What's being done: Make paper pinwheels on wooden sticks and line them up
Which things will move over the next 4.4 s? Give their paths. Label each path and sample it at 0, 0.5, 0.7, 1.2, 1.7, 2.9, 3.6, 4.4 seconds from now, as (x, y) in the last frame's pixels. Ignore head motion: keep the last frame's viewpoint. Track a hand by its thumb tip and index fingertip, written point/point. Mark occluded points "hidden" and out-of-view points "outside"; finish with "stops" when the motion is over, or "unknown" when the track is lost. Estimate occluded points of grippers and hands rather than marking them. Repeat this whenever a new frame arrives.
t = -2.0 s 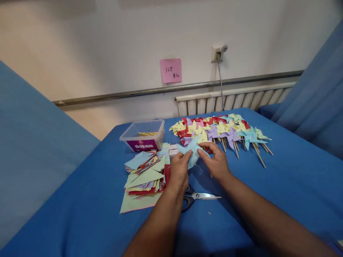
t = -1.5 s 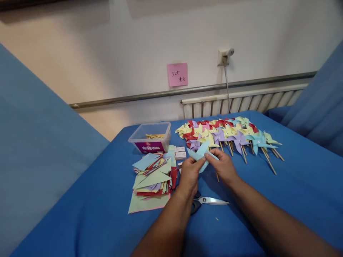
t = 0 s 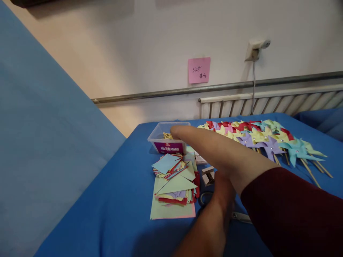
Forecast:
light blue paper pinwheel head: hidden hidden hidden (235, 166) (219, 151) (234, 157) stops
wooden stick: hidden hidden hidden (202, 114) (248, 186) (257, 185) (252, 185) (247, 184)

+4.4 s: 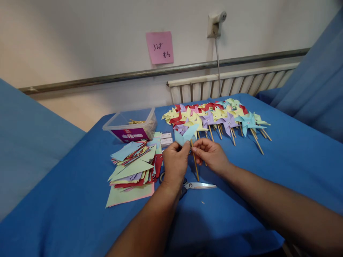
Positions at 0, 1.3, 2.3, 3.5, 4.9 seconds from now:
light blue paper pinwheel head: (186, 138) (188, 138) (188, 138) (192, 137) (194, 138)
left hand: (190, 142)/(187, 152) (194, 143)/(192, 143) (194, 142)/(192, 142) (195, 141)/(194, 140) (199, 144)/(196, 145)
right hand: (191, 149)/(194, 149) (191, 148)/(198, 151) (191, 147)/(198, 151) (199, 139)/(201, 136) (195, 142)/(198, 145)

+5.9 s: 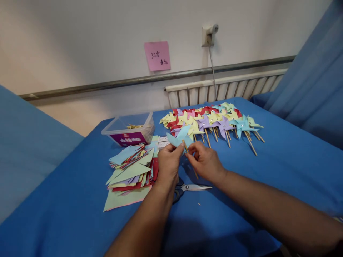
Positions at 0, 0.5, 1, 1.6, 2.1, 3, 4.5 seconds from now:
light blue paper pinwheel head: (181, 140) (190, 138) (187, 140) (185, 144) (190, 146) stops
wooden stick: (191, 161) (195, 159) (190, 165) (187, 171) (191, 173) (188, 174) (187, 174)
left hand: (186, 142)/(185, 144) (183, 140)/(183, 138) (186, 142)/(184, 142) (186, 144)/(184, 143) (191, 146)/(188, 145) (192, 147)/(191, 146) (192, 147)/(191, 145)
right hand: (188, 155)/(189, 152) (189, 148)/(192, 148) (185, 154)/(187, 154) (192, 145)/(191, 146) (194, 143)/(195, 145) (195, 139)/(197, 148) (199, 138)/(200, 144)

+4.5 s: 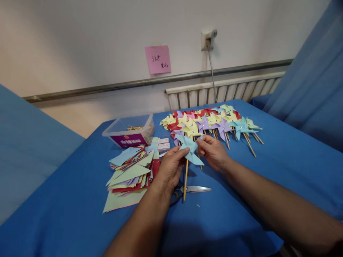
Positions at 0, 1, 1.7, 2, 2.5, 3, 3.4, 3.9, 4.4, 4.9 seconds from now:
wooden stick: (186, 176) (195, 172) (193, 171) (192, 170) (193, 169) (192, 170) (191, 172) (189, 173) (186, 177) (183, 179)
left hand: (191, 149)/(191, 147) (186, 148)/(182, 149) (188, 148)/(182, 150) (187, 147)/(181, 149) (188, 147)/(183, 148) (189, 148)/(187, 145) (188, 149)/(187, 146) (187, 148)/(185, 144) (188, 149)/(187, 146) (187, 150)/(187, 147)
right hand: (198, 139)/(200, 145) (185, 161)/(189, 136) (187, 156)/(189, 134) (188, 154)/(190, 140) (190, 152)/(192, 143) (191, 152)/(193, 148) (188, 156)/(191, 145) (187, 156)/(191, 143) (189, 153)/(192, 146) (191, 152)/(192, 152)

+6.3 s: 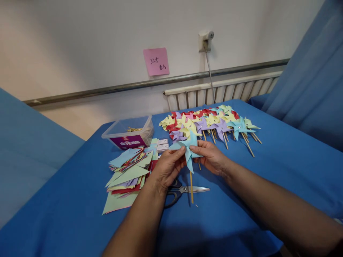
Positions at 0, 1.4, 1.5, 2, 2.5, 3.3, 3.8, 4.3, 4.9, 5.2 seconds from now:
light blue paper pinwheel head: (189, 147) (188, 145) (188, 145) (188, 145) (188, 144) (188, 145) (189, 144) (186, 149) (177, 146) (178, 145)
wooden stick: (191, 178) (190, 169) (190, 169) (188, 169) (190, 170) (184, 172) (186, 170) (184, 175) (186, 170) (187, 169)
left hand: (188, 148)/(190, 149) (191, 150)/(191, 149) (191, 150)/(191, 148) (191, 149)/(191, 150) (186, 145)/(190, 147) (187, 145)/(189, 149) (194, 150)/(191, 147) (189, 148)/(188, 147) (179, 145)/(177, 144) (180, 145)/(177, 146)
right hand: (190, 148)/(188, 147) (189, 146)/(192, 148) (189, 146)/(192, 148) (189, 145)/(192, 149) (191, 145)/(190, 144) (190, 146)/(190, 147) (190, 145)/(190, 146) (196, 141)/(192, 148) (180, 171)/(186, 172) (181, 172)/(187, 172)

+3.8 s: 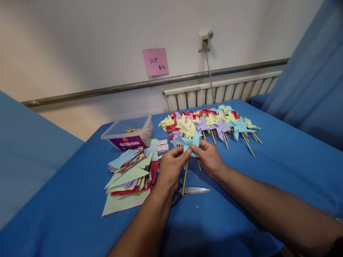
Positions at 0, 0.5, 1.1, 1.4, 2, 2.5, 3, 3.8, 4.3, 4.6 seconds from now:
light blue paper pinwheel head: (189, 145) (186, 150) (177, 147) (178, 146) (174, 143) (178, 143) (250, 122) (260, 123) (254, 125) (255, 126)
wooden stick: (186, 171) (185, 176) (186, 170) (187, 170) (188, 163) (192, 161) (256, 135) (265, 132) (260, 134) (257, 136)
left hand: (194, 150)/(191, 148) (189, 149)/(188, 148) (179, 146)/(177, 145) (180, 146)/(177, 146) (178, 144)/(175, 144) (183, 144)/(178, 142) (190, 146)/(188, 142) (198, 153)/(196, 149) (201, 156)/(199, 151) (203, 157)/(201, 153)
right hand: (191, 146)/(190, 146) (196, 141)/(193, 148) (180, 173)/(186, 173) (181, 173)/(187, 173) (183, 165)/(188, 163) (186, 162)/(193, 162) (253, 139)/(254, 145) (268, 135)/(267, 140) (264, 137)/(264, 141) (263, 138)/(264, 141)

